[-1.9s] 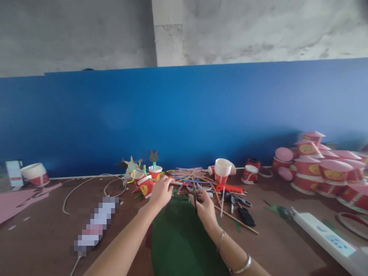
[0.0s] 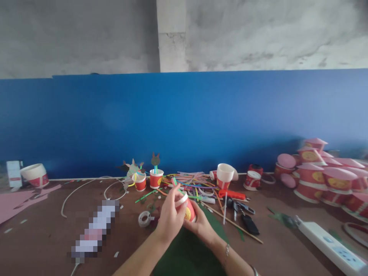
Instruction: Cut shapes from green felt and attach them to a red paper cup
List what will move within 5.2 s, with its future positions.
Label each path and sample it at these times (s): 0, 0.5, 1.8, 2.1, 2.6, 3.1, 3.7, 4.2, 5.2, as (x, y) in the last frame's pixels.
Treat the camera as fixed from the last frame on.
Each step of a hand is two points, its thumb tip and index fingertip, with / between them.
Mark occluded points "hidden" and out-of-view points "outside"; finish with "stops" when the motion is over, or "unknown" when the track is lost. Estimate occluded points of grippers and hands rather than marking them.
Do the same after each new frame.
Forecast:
red paper cup with red and green straws: (187, 210) (184, 209) (185, 226) (174, 217) (180, 231) stops
small piece of white tape: hidden hidden hidden hidden hidden (189, 184) (185, 181) (185, 181) (182, 186)
left hand: (182, 201)/(178, 184) (179, 186)/(176, 190) (187, 200)/(182, 196) (176, 186)/(175, 186) (178, 206)/(179, 199) (179, 193)/(182, 183) (183, 196)/(187, 184) (183, 195)/(187, 183) (181, 192)/(183, 192)
right hand: (182, 220)/(184, 200) (183, 221)/(183, 200) (191, 203)/(183, 204) (196, 199)/(186, 198) (207, 195)/(204, 194) (192, 184)/(194, 191) (185, 189)/(184, 189) (187, 191)/(184, 191) (187, 193)/(184, 196)

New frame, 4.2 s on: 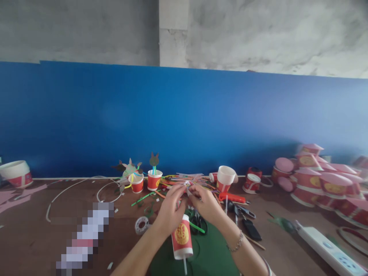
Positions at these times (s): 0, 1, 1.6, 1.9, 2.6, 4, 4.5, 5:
small piece of white tape: (187, 184) (184, 189) (183, 188) (182, 193) (181, 198) (177, 197) (181, 195) (179, 198)
left hand: (184, 200)/(189, 186) (182, 196)/(184, 196) (181, 194)/(183, 196) (179, 194)/(182, 196) (178, 194)/(180, 198) (177, 193)/(179, 198) (178, 194)/(178, 189) (178, 203)/(175, 192)
right hand: (189, 195)/(186, 195) (189, 198)/(186, 200) (188, 196)/(186, 201) (186, 195)/(187, 200) (183, 196)/(184, 201) (206, 197)/(204, 199) (188, 196)/(188, 199) (183, 202)/(185, 198)

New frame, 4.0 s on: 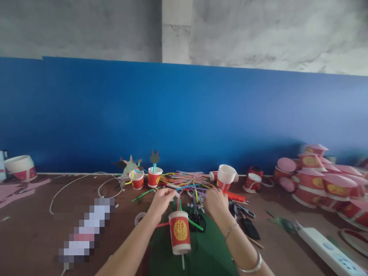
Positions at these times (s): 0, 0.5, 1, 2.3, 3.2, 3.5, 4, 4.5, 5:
red paper cup with red and green straws: (180, 232) (180, 232) (179, 234) (184, 237) (185, 248) (184, 237) (179, 232) (179, 233) hidden
small piece of white tape: (177, 194) (180, 192) (179, 195) hidden (189, 198) (187, 193) (186, 192) (185, 190) hidden
left hand: (177, 190)/(178, 195) (178, 191)/(178, 186) (177, 200)/(175, 189) (183, 201)/(181, 182) (190, 204)/(187, 186) (190, 198)/(183, 182) (186, 198)/(181, 180) (185, 194)/(178, 179) (179, 195)/(185, 190)
right hand: (206, 195)/(204, 197) (187, 193)/(187, 197) (183, 199)/(185, 196) (185, 194)/(187, 192) (191, 197)/(193, 201) (188, 192)/(187, 196) (184, 192)/(186, 194) (189, 189)/(185, 188) (185, 192)/(184, 200)

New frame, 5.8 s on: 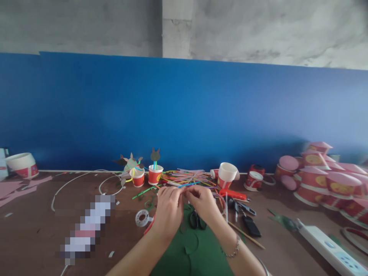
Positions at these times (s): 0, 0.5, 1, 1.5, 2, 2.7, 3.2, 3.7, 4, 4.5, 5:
red paper cup with red and green straws: hidden hidden (175, 227) (182, 233) (182, 228) hidden hidden hidden hidden (161, 212) (158, 205)
left hand: (182, 194)/(187, 190) (181, 193)/(187, 190) (182, 192)/(187, 189) (187, 188)/(184, 193) (188, 191)/(187, 191) (182, 193)/(185, 194) (182, 193)/(185, 196) (182, 193)/(185, 196) (183, 194)/(185, 196) (170, 179)/(170, 179) (166, 176)/(166, 178)
right hand: (187, 192)/(185, 199) (186, 192)/(184, 198) (188, 189)/(187, 189) (187, 191)/(189, 194) (189, 185)/(191, 189) (186, 190)/(186, 199) (185, 190)/(187, 199) (186, 192)/(187, 199) (186, 191)/(189, 200) (194, 199)/(195, 206) (177, 221)/(177, 216)

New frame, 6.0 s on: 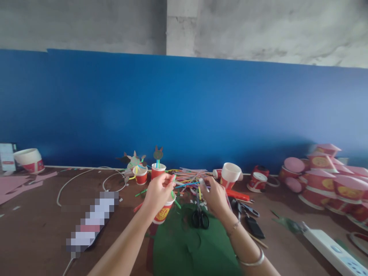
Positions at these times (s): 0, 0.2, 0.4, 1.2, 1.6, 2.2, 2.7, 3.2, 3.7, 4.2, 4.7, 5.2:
red paper cup with red and green straws: (164, 211) (165, 213) (170, 218) (172, 223) (171, 222) (161, 214) (157, 209) (157, 207) (171, 221) (180, 231) (181, 233) (181, 234)
green felt circle: hidden hidden hidden hidden hidden hidden hidden (178, 203) (191, 197) (190, 190) stops
white glue stick: (202, 184) (195, 182) (188, 189) (190, 189) (194, 188) (200, 189) (207, 211) stops
left hand: (175, 181)/(175, 181) (178, 182)/(178, 182) (182, 185)/(183, 183) (185, 188)/(186, 186) (186, 186)/(184, 187) (174, 182)/(174, 181) (169, 179)/(169, 178) (168, 177)/(169, 177) (183, 189)/(184, 186) (193, 201)/(194, 194) (193, 193)/(193, 196) (194, 193)/(192, 194)
right hand: (202, 183)/(203, 182) (195, 183)/(193, 179) (187, 191)/(185, 185) (187, 192)/(184, 186) (190, 189)/(188, 183) (200, 191)/(199, 188) (177, 219)/(181, 215) (179, 209)/(177, 207) (197, 195)/(194, 194) (195, 184)/(192, 182) (194, 185)/(192, 184) (193, 186)/(192, 186)

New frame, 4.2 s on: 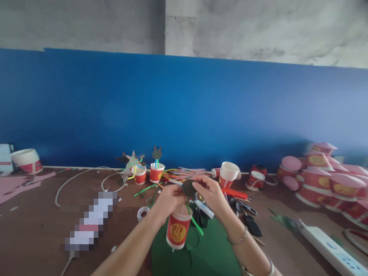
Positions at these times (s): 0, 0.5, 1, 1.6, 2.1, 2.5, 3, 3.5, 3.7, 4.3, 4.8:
red paper cup with red and green straws: (178, 229) (179, 231) (179, 233) (189, 234) (186, 237) (186, 237) (185, 231) (180, 229) (166, 205) (166, 221) (166, 232)
green felt circle: (189, 189) (187, 189) (186, 188) (185, 186) (188, 189) (187, 188) (185, 188) (182, 186) (166, 173) (166, 178) (172, 194)
left hand: (191, 199)/(192, 193) (192, 192)/(191, 194) (192, 192)/(191, 193) (191, 189)/(189, 186) (190, 193)/(182, 195) (190, 192)/(184, 194) (189, 190)/(187, 191) (186, 187)/(184, 188) (171, 175)/(170, 174) (174, 178)/(171, 177) (173, 196)/(173, 186)
right hand: (193, 183)/(190, 181) (192, 184)/(190, 183) (191, 185)/(191, 185) (188, 192)/(185, 194) (187, 195)/(187, 196) (186, 193)/(184, 193) (184, 193)/(186, 196) (183, 192)/(181, 194) (189, 190)/(184, 192) (188, 219)/(184, 217) (190, 198)/(190, 199)

